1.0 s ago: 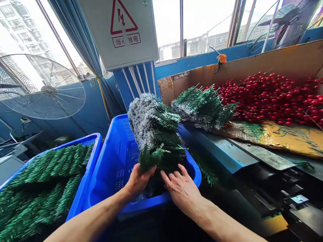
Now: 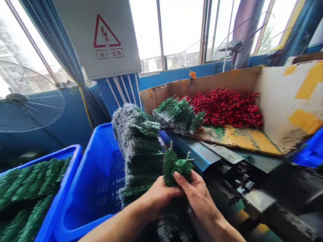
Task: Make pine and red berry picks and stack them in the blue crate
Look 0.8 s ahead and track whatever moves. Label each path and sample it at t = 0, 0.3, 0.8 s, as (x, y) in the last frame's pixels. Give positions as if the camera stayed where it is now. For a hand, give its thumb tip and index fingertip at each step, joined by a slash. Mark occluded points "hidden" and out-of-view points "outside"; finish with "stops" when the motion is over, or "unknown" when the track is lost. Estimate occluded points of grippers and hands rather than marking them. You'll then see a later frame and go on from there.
frosted pine sprig bunch: (176, 185) (204, 197) (214, 215)
left hand: (193, 191)/(191, 182) (198, 180)/(189, 167) (190, 182)/(194, 182)
right hand: (176, 171)/(171, 165) (199, 188)/(195, 178) (208, 198)/(204, 189)

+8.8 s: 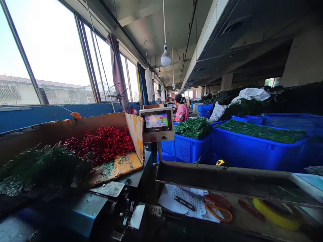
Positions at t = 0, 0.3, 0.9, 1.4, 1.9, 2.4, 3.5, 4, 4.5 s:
frosted pine sprig bunch: hidden outside outside outside (147, 227) (146, 229) (149, 221) stops

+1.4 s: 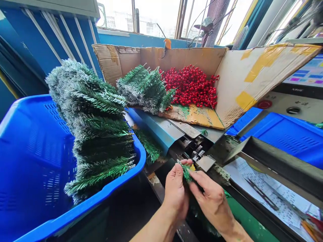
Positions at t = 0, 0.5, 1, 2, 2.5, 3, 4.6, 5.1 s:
frosted pine sprig bunch: (191, 185) (217, 169) (215, 170) (226, 169) (226, 169) (226, 169) (226, 169) (237, 170)
plain green pine sprig bunch: (149, 145) (149, 145) (149, 145) (149, 145) (146, 142) (161, 144) (168, 160) (161, 160)
left hand: (179, 163)/(188, 163) (189, 187)/(191, 183) (189, 188)/(191, 187) (160, 175)/(145, 165) (155, 165)/(151, 151) unknown
right hand: (193, 179)/(185, 170) (202, 155)/(197, 152) (202, 154)/(196, 147) (169, 149)/(166, 141) (145, 149)/(148, 148) (161, 146)/(161, 144) (186, 176)/(179, 168) (204, 154)/(197, 151)

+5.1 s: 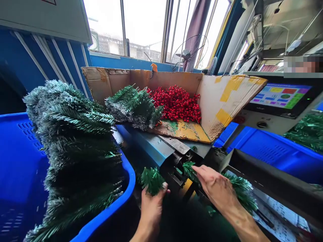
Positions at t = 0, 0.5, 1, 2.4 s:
frosted pine sprig bunch: (230, 188) (231, 189) (218, 185) (259, 229)
plain green pine sprig bunch: (152, 185) (167, 201) (157, 190) (162, 190)
left hand: (168, 182)/(164, 182) (178, 194)/(174, 196) (176, 194)/(172, 197) (171, 187)/(170, 188)
right hand: (196, 173)/(189, 169) (193, 168)/(190, 169) (192, 165)/(187, 154) (179, 201)/(174, 195)

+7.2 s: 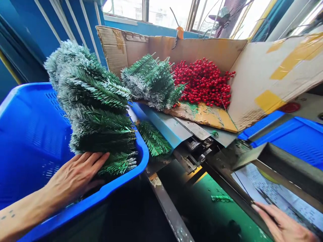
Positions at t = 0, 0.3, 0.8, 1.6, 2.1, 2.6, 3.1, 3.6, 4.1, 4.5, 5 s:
frosted pine sprig bunch: (111, 165) (114, 161) (115, 170) (119, 172) (107, 161) (95, 156) (81, 153) (155, 161) (170, 179) (172, 188) (175, 188)
left hand: (97, 173)/(110, 160) (95, 167)/(109, 164) (101, 172)/(108, 171) (90, 187)/(98, 186) (91, 178)/(93, 175) (70, 173)/(66, 186) (51, 164)/(63, 171) (175, 208)/(171, 173) (157, 173)/(155, 158) (163, 183)/(161, 171) (168, 179)/(167, 173)

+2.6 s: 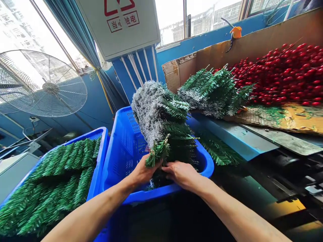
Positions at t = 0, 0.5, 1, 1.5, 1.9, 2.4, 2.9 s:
frosted pine sprig bunch: (157, 155) (155, 151) (232, 170) (249, 196) (254, 205) (258, 205) (263, 200)
left hand: (164, 159)/(159, 168) (167, 149)/(166, 155) (275, 204)/(257, 176) (235, 173)/(227, 161) (247, 185)/(238, 174) (251, 184)/(245, 179) (253, 176)/(246, 176)
right hand: (169, 174)/(163, 173) (172, 168)/(166, 156) (236, 170)/(223, 159) (250, 198)/(235, 183) (253, 206)/(240, 204) (257, 202)/(241, 187) (259, 202)/(249, 179)

